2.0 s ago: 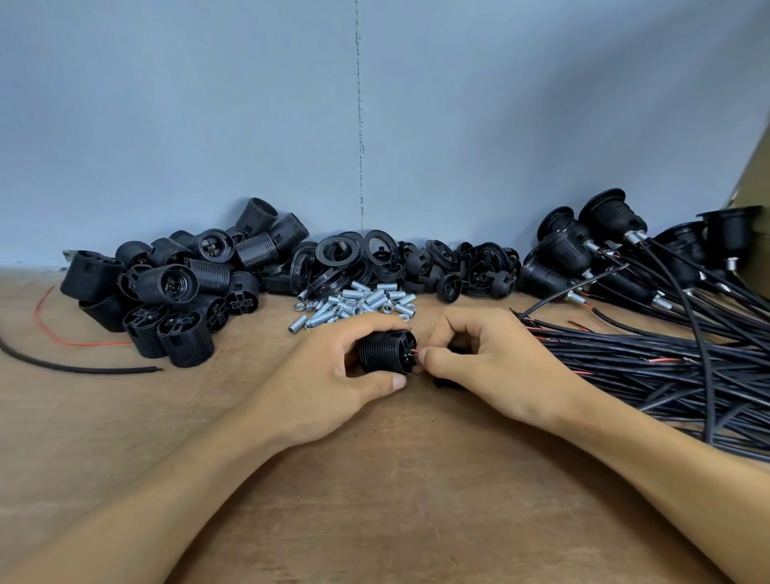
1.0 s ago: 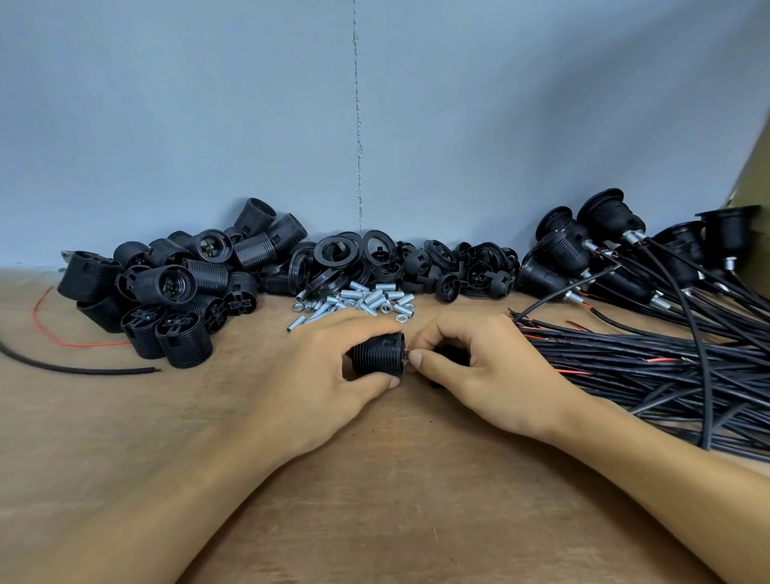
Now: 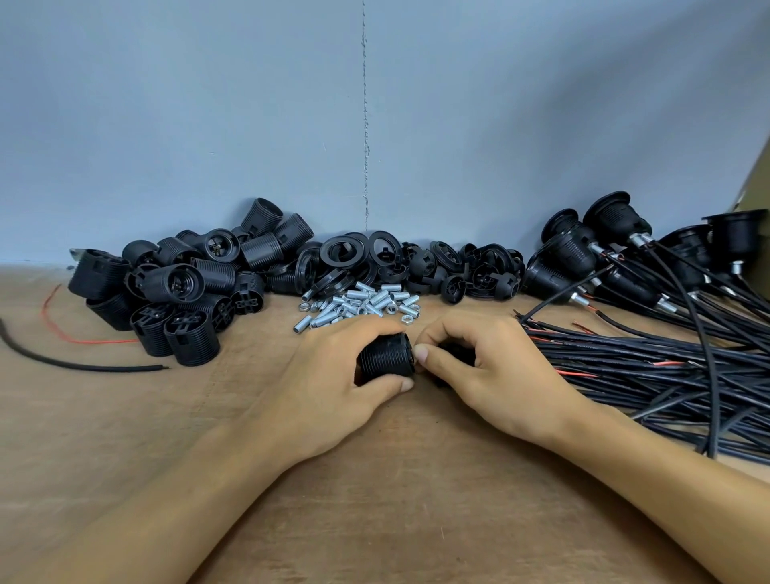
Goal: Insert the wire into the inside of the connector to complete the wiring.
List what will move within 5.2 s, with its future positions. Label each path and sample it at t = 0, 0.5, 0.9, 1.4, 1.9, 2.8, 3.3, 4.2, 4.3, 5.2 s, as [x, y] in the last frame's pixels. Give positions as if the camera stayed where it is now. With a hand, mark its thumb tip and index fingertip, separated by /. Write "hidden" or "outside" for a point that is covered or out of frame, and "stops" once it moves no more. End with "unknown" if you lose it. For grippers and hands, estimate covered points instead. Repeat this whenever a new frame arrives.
black socket cap with metal stem: [455, 359] [455, 357] [444, 360] [447, 360] [443, 360] [435, 363] [448, 360] [429, 351] [422, 354] [418, 350]
black cable with red wire: [561, 294] [566, 304] [556, 301] [568, 306] [567, 305] [560, 304] [563, 303] [565, 313] stops
left hand: [408, 381]/[407, 335] [406, 378]/[405, 331] [407, 380]/[406, 326] [400, 380]/[396, 338] [397, 379]/[394, 338] [411, 384]/[402, 342] [408, 378]/[402, 340] [405, 360]/[404, 325] [407, 362]/[403, 327] [441, 358]/[408, 339]
right hand: [417, 349]/[422, 361] [421, 360]/[421, 359] [419, 358]/[420, 360] [416, 365]/[415, 361] [420, 356]/[420, 358] [416, 363]/[424, 364] [411, 363]/[411, 344] [435, 375]/[422, 348] [428, 377]/[418, 350] [423, 370]/[420, 350]

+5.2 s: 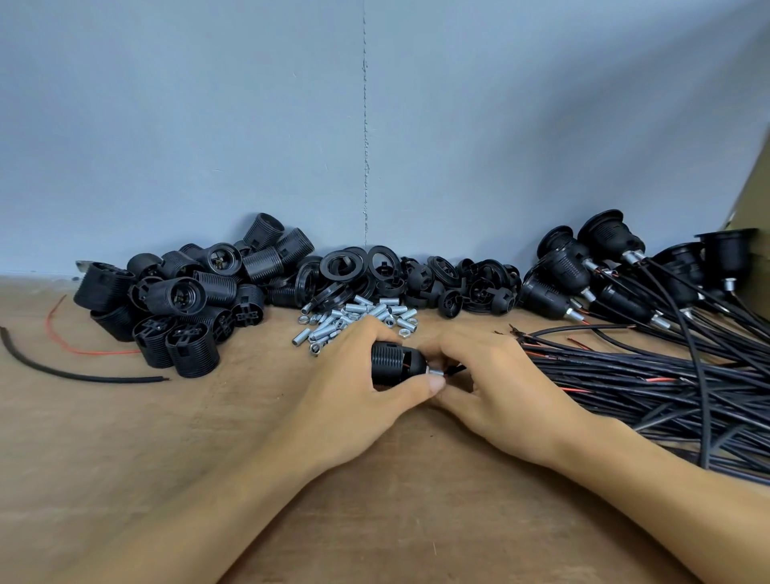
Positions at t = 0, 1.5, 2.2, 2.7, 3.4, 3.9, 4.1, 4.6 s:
black threaded socket body: [387, 362] [404, 360] [405, 354] [405, 353] [406, 363] [411, 357] [402, 344] [409, 336]
black socket cap with metal stem: [414, 364] [434, 358] [433, 359] [435, 355] [436, 353] [442, 353] [434, 347] [440, 336]
black cable with red wire: [556, 329] [552, 316] [537, 317] [540, 316] [553, 319] [563, 316] stops
black plastic shade ring: [342, 266] [342, 266] [338, 266] [353, 228] [372, 340] [357, 326] [365, 324] [387, 332]
left hand: [436, 373]/[404, 353] [409, 378]/[402, 342] [411, 367]/[392, 337] [404, 368]/[390, 333] [395, 326]/[383, 306] [350, 305]/[376, 323] [364, 324]/[391, 312] [392, 355]/[385, 302]
right hand: [419, 384]/[416, 364] [460, 358]/[421, 338] [360, 281]/[340, 256] [357, 244]/[356, 245] [402, 341]/[383, 334] [411, 371]/[406, 333] [407, 362]/[406, 318] [419, 353]/[410, 308]

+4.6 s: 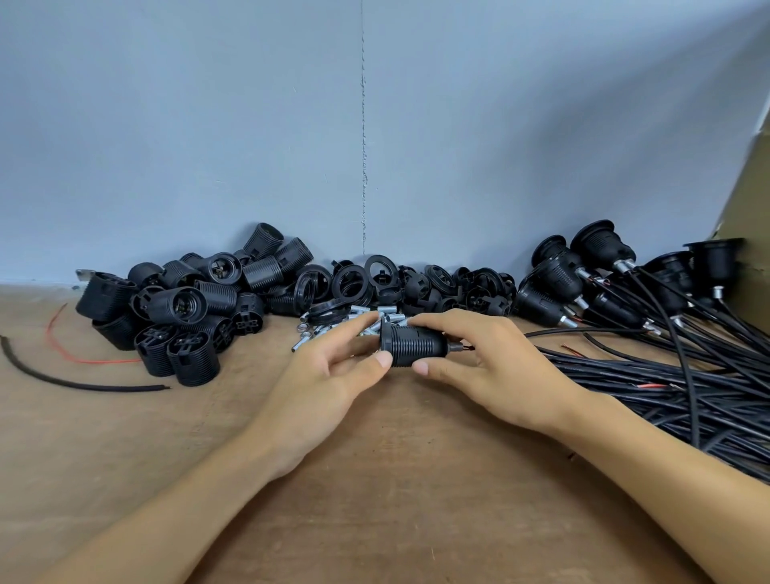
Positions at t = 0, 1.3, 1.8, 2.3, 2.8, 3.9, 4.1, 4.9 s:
black plastic shade ring: [385, 341] [386, 344] [386, 343] [387, 344] [391, 346] [393, 341] [399, 336] [400, 336]
left hand: [390, 363]/[383, 311] [394, 352]/[383, 311] [389, 369]/[382, 312] [391, 366]/[387, 311] [389, 365]/[396, 331] [352, 298]/[377, 308] [339, 291]/[375, 312] [343, 299]/[374, 313]

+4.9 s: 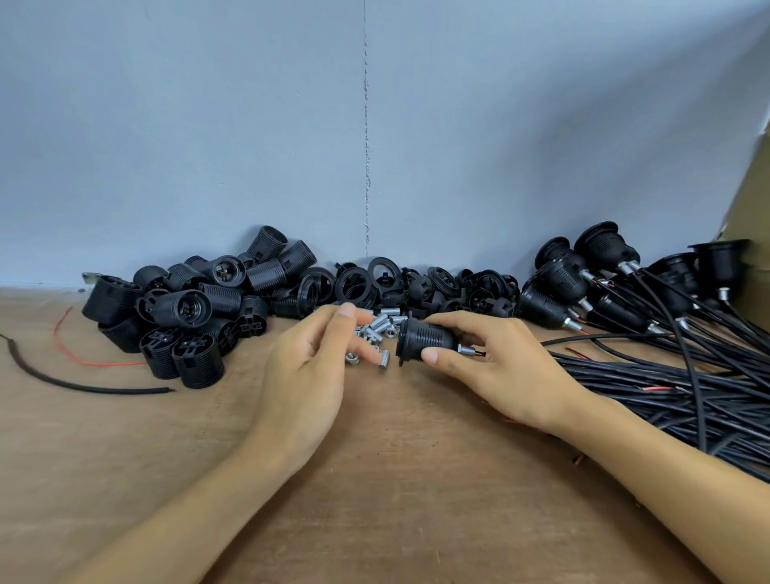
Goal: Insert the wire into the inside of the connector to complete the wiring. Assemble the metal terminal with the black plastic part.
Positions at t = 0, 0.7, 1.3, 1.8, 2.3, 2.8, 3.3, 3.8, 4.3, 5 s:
black threaded socket body: [421, 340] [428, 277] [408, 178] [591, 235] [589, 242] [577, 242] [585, 244] stops
black socket cap with metal stem: [449, 343] [457, 284] hidden hidden hidden hidden hidden [596, 262] stops
black cable with red wire: [570, 338] [618, 274] [684, 184] [717, 314] [717, 317] [711, 318] [715, 316] [694, 312] stops
black plastic shade ring: [404, 338] [411, 275] [390, 178] [580, 223] [582, 230] [578, 228] stops
small metal nut: hidden hidden hidden hidden hidden hidden hidden [355, 357] [372, 364] [398, 374]
threaded metal tube: hidden hidden hidden hidden hidden hidden hidden [407, 335] [404, 356] [414, 375]
left hand: [347, 302]/[378, 316] [378, 322]/[401, 331] [374, 325]/[403, 338] [380, 326]/[407, 337] [387, 330]/[413, 345] [415, 382]/[423, 391] [421, 385]/[428, 394] [354, 372]/[362, 348] [375, 371]/[383, 359] [401, 370]/[405, 365]
right hand: [426, 350]/[420, 320] [434, 291]/[436, 249] [424, 192]/[431, 157] [579, 242]/[603, 221] [578, 255]/[606, 225] [526, 286]/[552, 236] [503, 287]/[524, 244] [413, 339]/[407, 318] [411, 355]/[405, 350] [421, 376]/[419, 374]

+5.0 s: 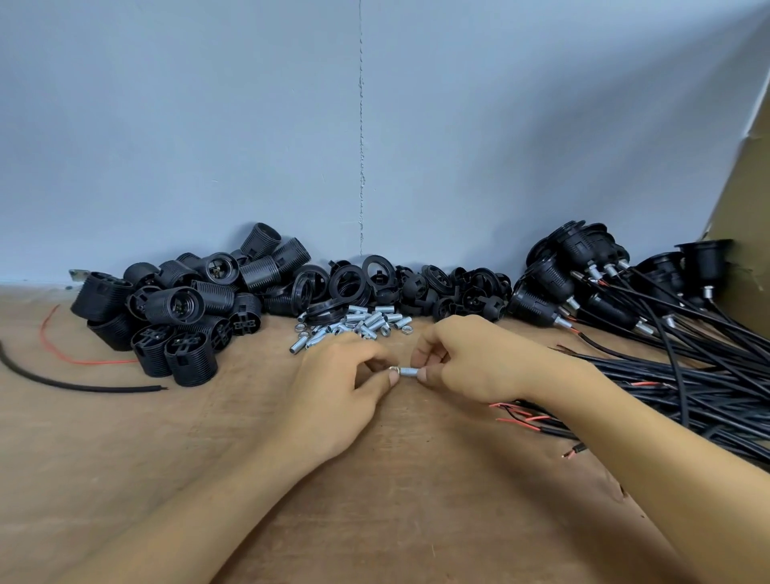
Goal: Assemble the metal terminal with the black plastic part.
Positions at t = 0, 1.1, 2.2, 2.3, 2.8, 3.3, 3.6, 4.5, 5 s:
small metal nut: [393, 371] [374, 338] [377, 334] [377, 335] [387, 340] [387, 340] [387, 341] [390, 342] [376, 341]
threaded metal tube: [409, 372] [383, 335] [389, 331] [384, 334] [398, 340] [393, 340] [397, 341] [399, 342] [381, 344]
left hand: [396, 367]/[400, 362] [373, 337]/[378, 329] [380, 343]/[381, 323] [380, 342]/[381, 323] [389, 349]/[390, 323] [391, 352]/[393, 326] [392, 350]/[378, 314] [393, 349]/[382, 317] [382, 348]/[391, 329]
right hand: [416, 373]/[414, 370] [395, 337]/[394, 333] [384, 321]/[393, 341] [389, 311]/[397, 353] [398, 298]/[406, 365] [395, 315]/[407, 362] [396, 316]/[410, 364] [395, 316]/[401, 360] [450, 313]/[441, 303]

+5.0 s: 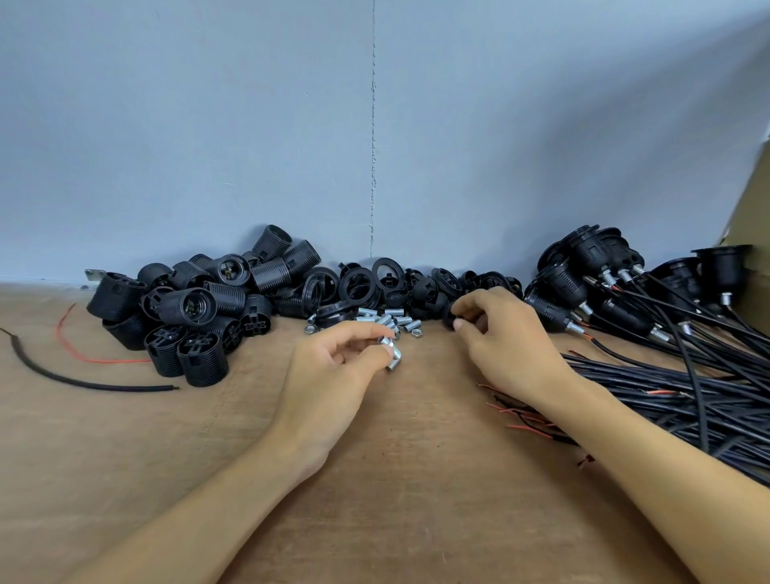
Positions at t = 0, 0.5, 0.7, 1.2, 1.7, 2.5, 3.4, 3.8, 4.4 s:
threaded metal tube: [391, 348] [389, 341] [389, 339] [393, 340] [391, 345] [397, 344] [381, 335] [394, 344] [382, 338]
black domed plastic cap: [456, 315] [469, 332] [466, 338] [421, 344] [406, 345] [418, 344] [402, 338] [416, 342] [400, 336]
left hand: [392, 352]/[401, 333] [388, 347]/[402, 329] [395, 350]/[388, 332] [379, 345]/[386, 329] [379, 349]/[385, 342] [391, 352]/[394, 340] [373, 340]/[375, 329] [389, 349]/[392, 339] [375, 345]/[378, 335]
right hand: [461, 317]/[451, 307] [447, 337]/[458, 305] [448, 341]/[447, 306] [412, 366]/[412, 324] [404, 366]/[391, 320] [413, 303]/[424, 341] [401, 318]/[406, 355] [411, 310]/[417, 320] [429, 281]/[391, 318]

